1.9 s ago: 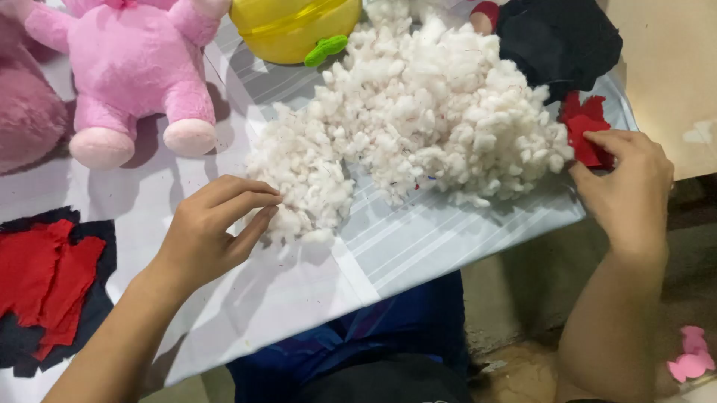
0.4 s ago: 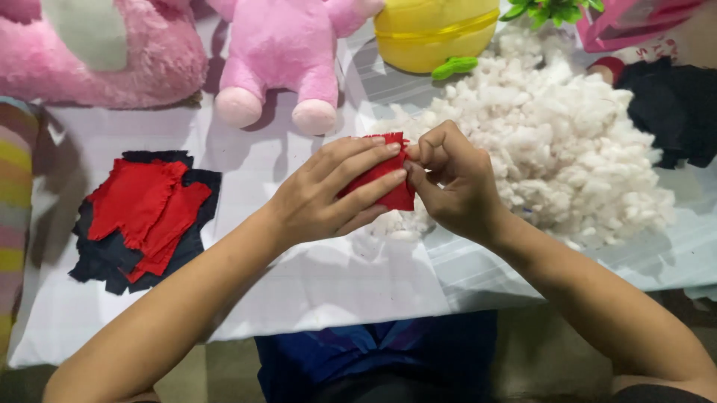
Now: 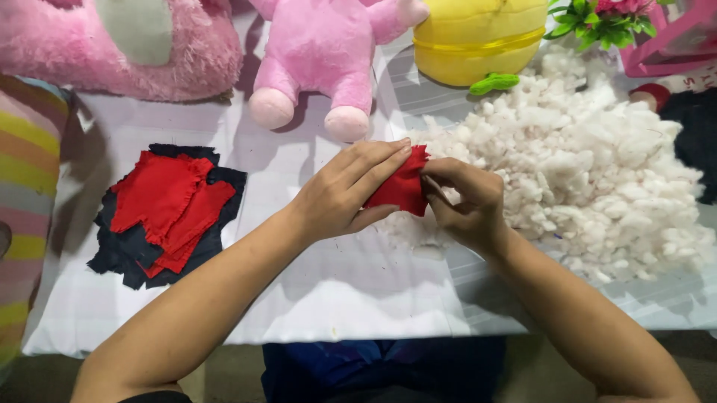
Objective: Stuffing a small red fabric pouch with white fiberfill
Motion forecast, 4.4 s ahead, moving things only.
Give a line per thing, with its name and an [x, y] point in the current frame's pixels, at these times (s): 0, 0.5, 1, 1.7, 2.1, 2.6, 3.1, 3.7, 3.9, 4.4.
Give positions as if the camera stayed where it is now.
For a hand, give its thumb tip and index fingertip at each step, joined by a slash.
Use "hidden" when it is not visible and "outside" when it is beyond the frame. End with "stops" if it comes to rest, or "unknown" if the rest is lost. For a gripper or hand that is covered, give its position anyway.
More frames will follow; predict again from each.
left hand: [409, 204]/[413, 152] [400, 194]/[408, 149] [400, 188]/[404, 147] [403, 197]/[406, 157] [406, 198]/[411, 162] [400, 193]/[404, 154] [400, 197]/[400, 155] [397, 204]/[398, 166] [402, 209]/[406, 170] [409, 205]/[415, 165]
right hand: [423, 183]/[419, 174] [404, 188]/[411, 173] [438, 159]/[439, 158] [415, 183]/[414, 182] [414, 182]/[414, 185] [442, 161]/[446, 159] [456, 155]/[447, 169] [418, 177]/[410, 179] [416, 180]/[409, 177] [417, 182]/[416, 180]

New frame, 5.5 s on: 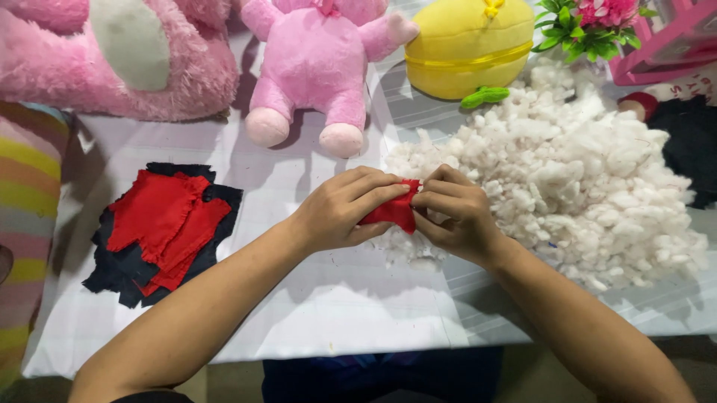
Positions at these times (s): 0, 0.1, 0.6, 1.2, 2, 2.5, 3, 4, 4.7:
left hand: [397, 216]/[406, 189] [399, 217]/[406, 186] [400, 213]/[405, 184] [395, 206]/[397, 174] [396, 203]/[399, 173] [397, 206]/[403, 184] [400, 210]/[408, 193] stops
right hand: [404, 206]/[408, 212] [405, 204]/[405, 210] [405, 205]/[409, 208] [425, 177]/[438, 168] [443, 179]/[426, 176] [402, 205]/[407, 203] [402, 209]/[410, 212] stops

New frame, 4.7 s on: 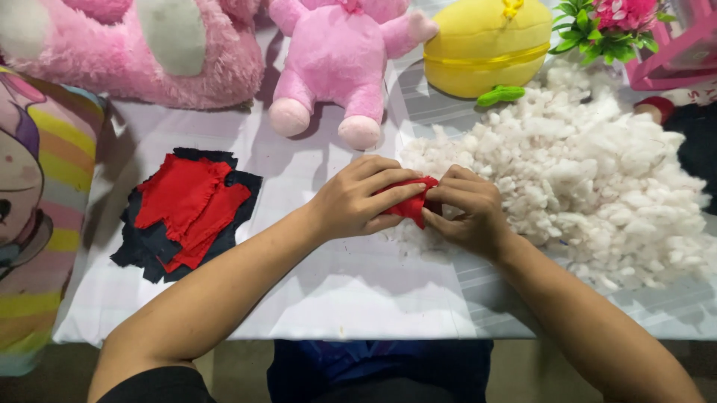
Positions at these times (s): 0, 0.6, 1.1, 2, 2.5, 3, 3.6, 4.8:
small red fabric pouch: [410, 200] [410, 200] [411, 199] [408, 198] [405, 182] [398, 186] [397, 189] [401, 193]
white fiberfill tuft: hidden hidden hidden hidden [430, 185] [419, 186] [413, 193] hidden
left hand: [412, 203]/[424, 188] [413, 202]/[423, 186] [415, 204]/[423, 187] [412, 204]/[424, 181] [407, 197]/[419, 179] [413, 197]/[416, 173] [413, 196]/[412, 189] [413, 197]/[411, 182]
right hand: [413, 205]/[424, 206] [412, 203]/[421, 203] [411, 204]/[423, 205] [418, 196]/[425, 201] [441, 182]/[444, 184] [430, 190]/[426, 188] [422, 193]/[419, 194] [448, 170]/[448, 173]

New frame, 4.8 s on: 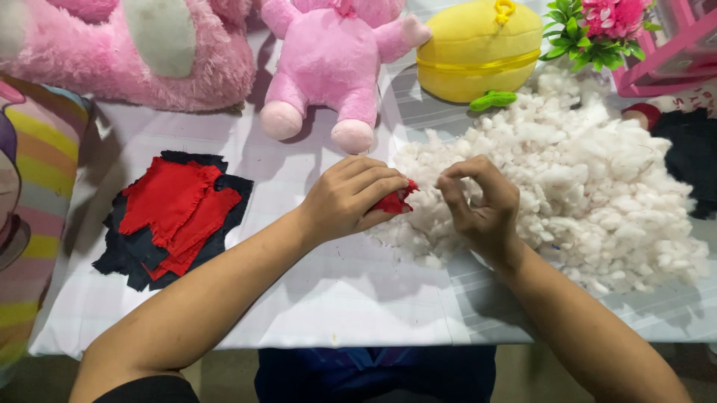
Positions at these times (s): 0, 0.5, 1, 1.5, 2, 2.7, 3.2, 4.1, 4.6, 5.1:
small red fabric pouch: [394, 197] [384, 181] [414, 199] [412, 204] [411, 205] [421, 191] [443, 171] [433, 169] [423, 187] [425, 190]
left hand: [407, 202]/[405, 186] [394, 195]/[386, 196] [403, 215]/[395, 206] [401, 210]/[396, 200] [408, 217]/[393, 202] [392, 202]/[386, 200] [398, 193]/[411, 196] [401, 199]/[408, 196] [414, 214]/[408, 201] [412, 218]/[415, 189]
right hand: [442, 174]/[442, 177] [414, 201]/[418, 179] [409, 205]/[417, 178] [413, 203]/[417, 196] [410, 205]/[416, 194] [417, 192]/[432, 184] [443, 175]/[465, 173] [435, 177]/[447, 152] [417, 192]/[426, 172] [417, 193]/[429, 190]

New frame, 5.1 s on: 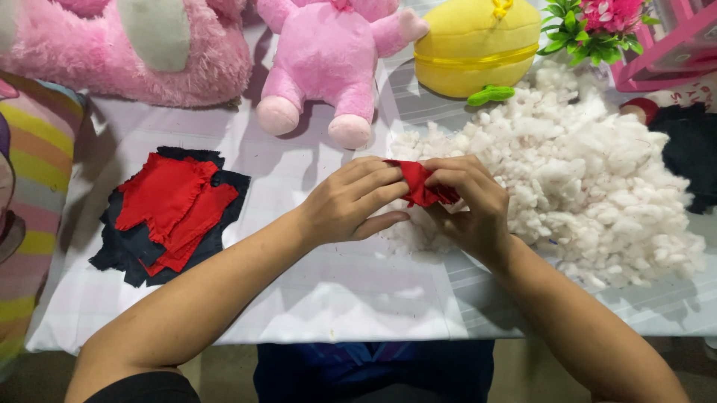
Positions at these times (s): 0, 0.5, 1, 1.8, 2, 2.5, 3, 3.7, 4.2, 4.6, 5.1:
small red fabric pouch: [422, 185] [408, 188] [407, 185] [406, 187] [404, 184] [411, 182] [458, 146] [449, 155] [447, 156] [431, 163] [413, 187]
left hand: [410, 213]/[413, 184] [401, 202]/[404, 191] [402, 199]/[390, 189] [397, 194]/[386, 197] [398, 194]/[377, 193] [395, 191]/[386, 193] [382, 181]/[390, 178] [387, 186]/[408, 180] [401, 199]/[407, 186] [399, 194]/[388, 158] [394, 194]/[388, 186]
right hand: [415, 188]/[426, 185] [417, 193]/[411, 186] [413, 189]/[412, 183] [410, 188]/[411, 183] [407, 188]/[409, 180] [417, 184]/[413, 168] [470, 157]/[481, 145] [458, 166]/[473, 153] [453, 168]/[466, 155] [438, 169]/[446, 155] [413, 191]/[422, 180]

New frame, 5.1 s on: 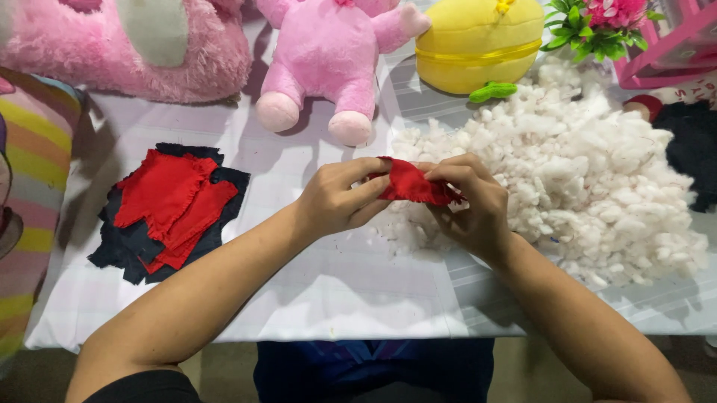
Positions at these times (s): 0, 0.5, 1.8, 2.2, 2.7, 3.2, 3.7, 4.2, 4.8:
small red fabric pouch: [416, 184] [414, 183] [428, 163] [457, 141] [419, 173] [418, 179] [442, 145] [404, 171] [403, 180]
white fiberfill tuft: hidden hidden [387, 190] [437, 138] hidden hidden hidden hidden hidden
left hand: [396, 191]/[390, 183] [397, 188]/[387, 176] [395, 195]/[392, 186] [383, 179]/[405, 182] [401, 195]/[404, 173] [396, 194]/[392, 190] [390, 177]/[403, 177] [397, 194]/[388, 185] [403, 194]/[387, 193]
right hand: [416, 188]/[424, 177] [413, 187]/[423, 179] [443, 163]/[441, 150] [465, 148]/[486, 131] [422, 180]/[424, 164] [421, 177]/[420, 167] [454, 153]/[464, 140] [422, 177]/[415, 155] [420, 182]/[421, 181]

